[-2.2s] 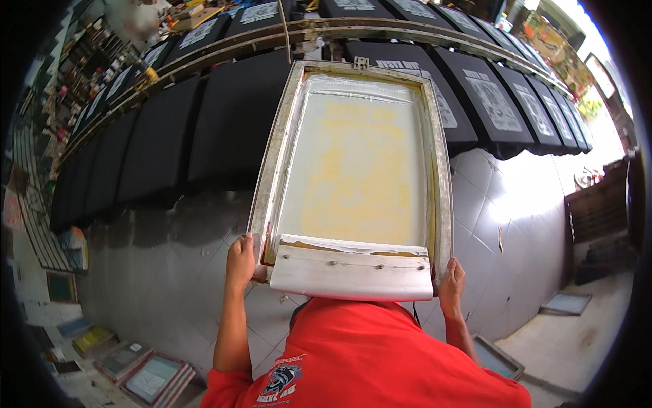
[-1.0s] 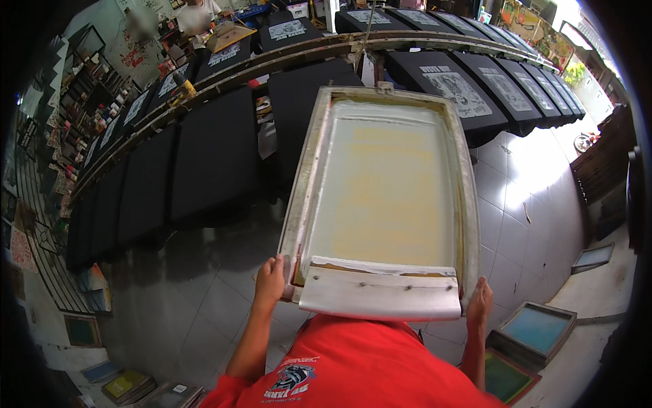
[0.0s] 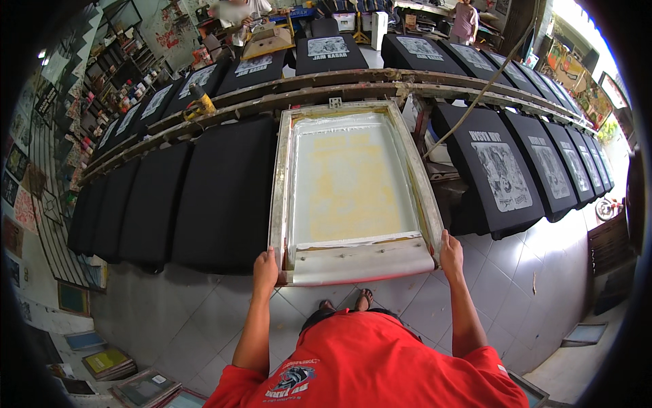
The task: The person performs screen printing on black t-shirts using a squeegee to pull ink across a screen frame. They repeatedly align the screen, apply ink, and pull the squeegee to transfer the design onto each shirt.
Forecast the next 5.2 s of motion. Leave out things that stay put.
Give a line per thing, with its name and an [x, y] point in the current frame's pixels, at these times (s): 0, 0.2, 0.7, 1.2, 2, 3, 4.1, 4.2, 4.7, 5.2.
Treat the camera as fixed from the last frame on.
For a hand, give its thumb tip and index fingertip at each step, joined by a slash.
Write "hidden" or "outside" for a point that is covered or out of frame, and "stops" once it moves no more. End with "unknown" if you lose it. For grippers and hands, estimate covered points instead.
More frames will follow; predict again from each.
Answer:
metal squeegee: [363, 261] [365, 258] [367, 261] [362, 261] [361, 251] [345, 125] [357, 214] [358, 222] [358, 245] [350, 161]
left hand: [269, 246]/[274, 258] [275, 243]/[277, 255] [283, 246]/[283, 257] [262, 247]/[271, 250] [294, 253]/[280, 240] [308, 130]/[306, 123] [304, 227]/[305, 216] [303, 232]/[304, 220] [307, 242]/[311, 236] [305, 162]/[308, 155]
right hand: [446, 231]/[441, 241] [447, 227]/[442, 236] [448, 231]/[441, 241] [437, 242]/[441, 233] [417, 258]/[417, 242] [381, 122]/[382, 116] [409, 211]/[406, 203] [410, 216]/[408, 208] [414, 234]/[408, 225] [394, 152]/[388, 145]

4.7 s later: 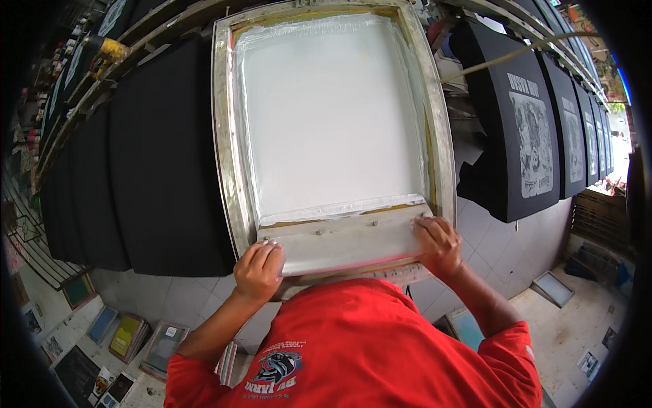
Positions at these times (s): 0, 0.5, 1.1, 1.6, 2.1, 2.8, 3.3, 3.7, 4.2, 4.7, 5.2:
metal squeegee: [344, 241] [330, 93] [352, 215] [349, 260] [333, 121] [340, 115] [348, 254] [351, 266] [343, 203] [325, 58] [330, 110]
left hand: [274, 253]/[278, 247] [254, 110]/[258, 99] [267, 245]/[266, 229] [276, 278]/[282, 265] [250, 142]/[261, 120] [250, 143]/[243, 125] [278, 275]/[286, 267] [280, 283]/[284, 277] [268, 209]/[271, 205] [254, 73]/[255, 57] [245, 133]/[239, 115]
right hand: [422, 236]/[417, 226] [404, 90]/[396, 78] [435, 224]/[436, 208] [422, 255]/[418, 249] [416, 115]/[404, 100] [432, 124]/[432, 103] [418, 259]/[416, 254] [422, 270]/[420, 263] [424, 197]/[418, 183] [394, 57]/[390, 43] [418, 111]/[419, 89]

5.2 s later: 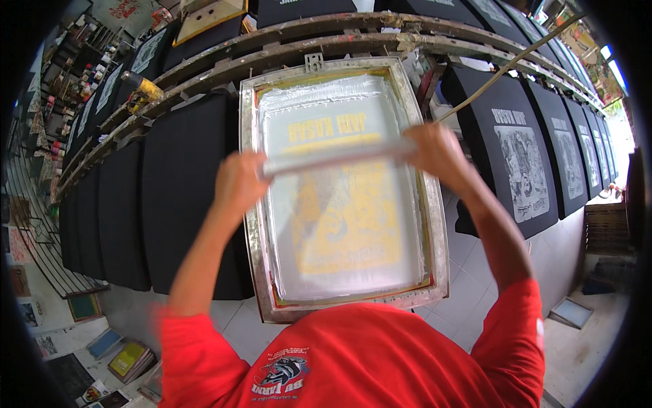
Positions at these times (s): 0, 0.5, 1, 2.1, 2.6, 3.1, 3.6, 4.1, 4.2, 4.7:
screen printing frame: [339, 184] [339, 184] [340, 175] [208, 237] [190, 210] [192, 205] [195, 201] [200, 200] [199, 200] [194, 203]
metal squeegee: [336, 160] [356, 291] [357, 279] [237, 326] [209, 296] [206, 290] [212, 286] [217, 284] [216, 284] [207, 290]
left hand: [269, 176]/[264, 162] [308, 308]/[307, 298] [260, 269]/[259, 268] [168, 305]/[178, 308] [151, 275]/[161, 280] [151, 267]/[159, 270] [155, 265]/[164, 268] [160, 263]/[169, 265] [159, 264]/[168, 267] [149, 269]/[159, 269]
right hand: [405, 156]/[405, 137] [406, 299]/[413, 287] [446, 250]/[439, 250] [311, 306]/[321, 302] [272, 278]/[286, 276] [270, 276]/[282, 278] [277, 272]/[287, 271] [279, 267]/[289, 266] [281, 267]/[289, 263] [273, 277]/[282, 267]

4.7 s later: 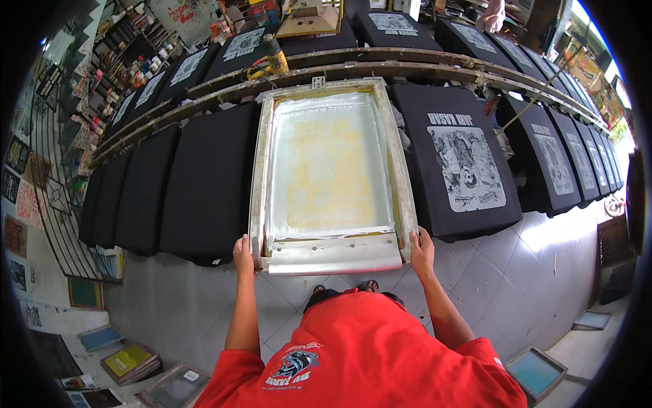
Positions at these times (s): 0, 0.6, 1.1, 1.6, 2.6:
metal squeegee: [334, 254] [336, 255] [332, 248] [337, 233] [319, 99]
left hand: [244, 235]/[252, 239] [244, 242]/[254, 242] [250, 242]/[258, 242] [283, 245]/[285, 232] [282, 115]/[279, 106]
right hand: [412, 233]/[415, 227] [396, 265]/[404, 243] [393, 258]/[391, 241] [394, 229]/[391, 223] [355, 92]/[350, 81]

